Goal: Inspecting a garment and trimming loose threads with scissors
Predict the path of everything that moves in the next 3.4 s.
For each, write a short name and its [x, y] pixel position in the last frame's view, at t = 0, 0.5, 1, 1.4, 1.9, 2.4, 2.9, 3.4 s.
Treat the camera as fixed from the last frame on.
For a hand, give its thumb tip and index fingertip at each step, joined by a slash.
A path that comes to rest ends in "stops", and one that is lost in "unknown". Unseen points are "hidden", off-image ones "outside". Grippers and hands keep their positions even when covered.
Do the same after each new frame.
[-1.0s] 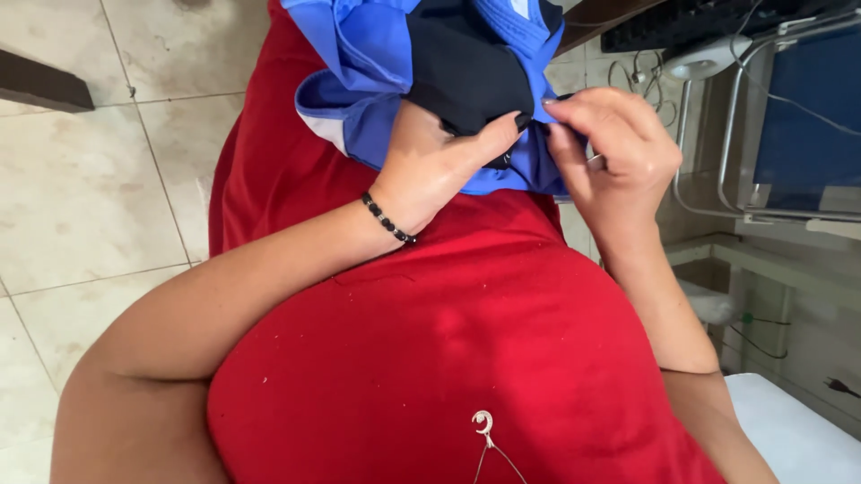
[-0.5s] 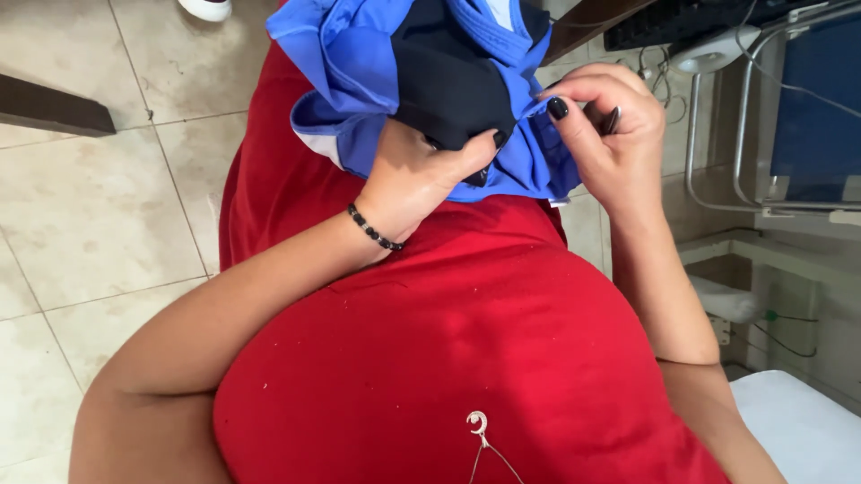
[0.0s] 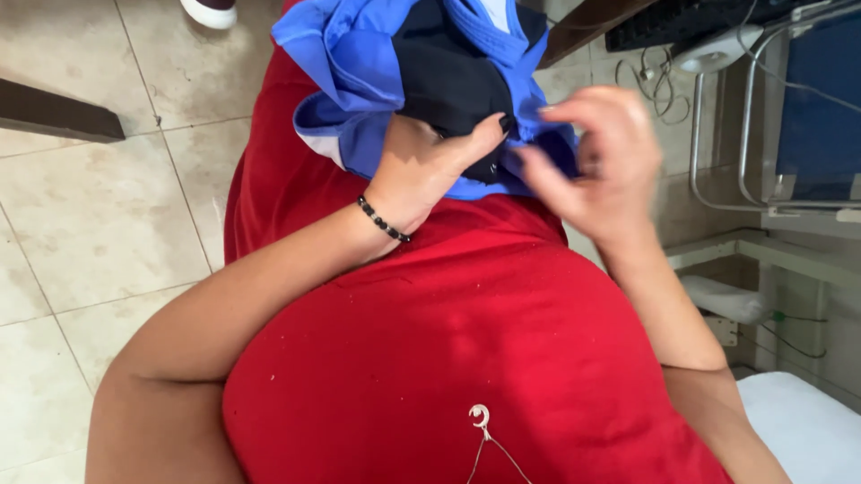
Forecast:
dark red thread snips: [589, 157] [584, 162] [597, 192] [560, 166] [538, 165] [532, 161] stops
right hand: [531, 135]/[550, 107] [546, 120]/[535, 110] [677, 109]/[662, 91] [566, 156]/[554, 141] [537, 159]/[522, 158] [534, 151]/[518, 172] stops

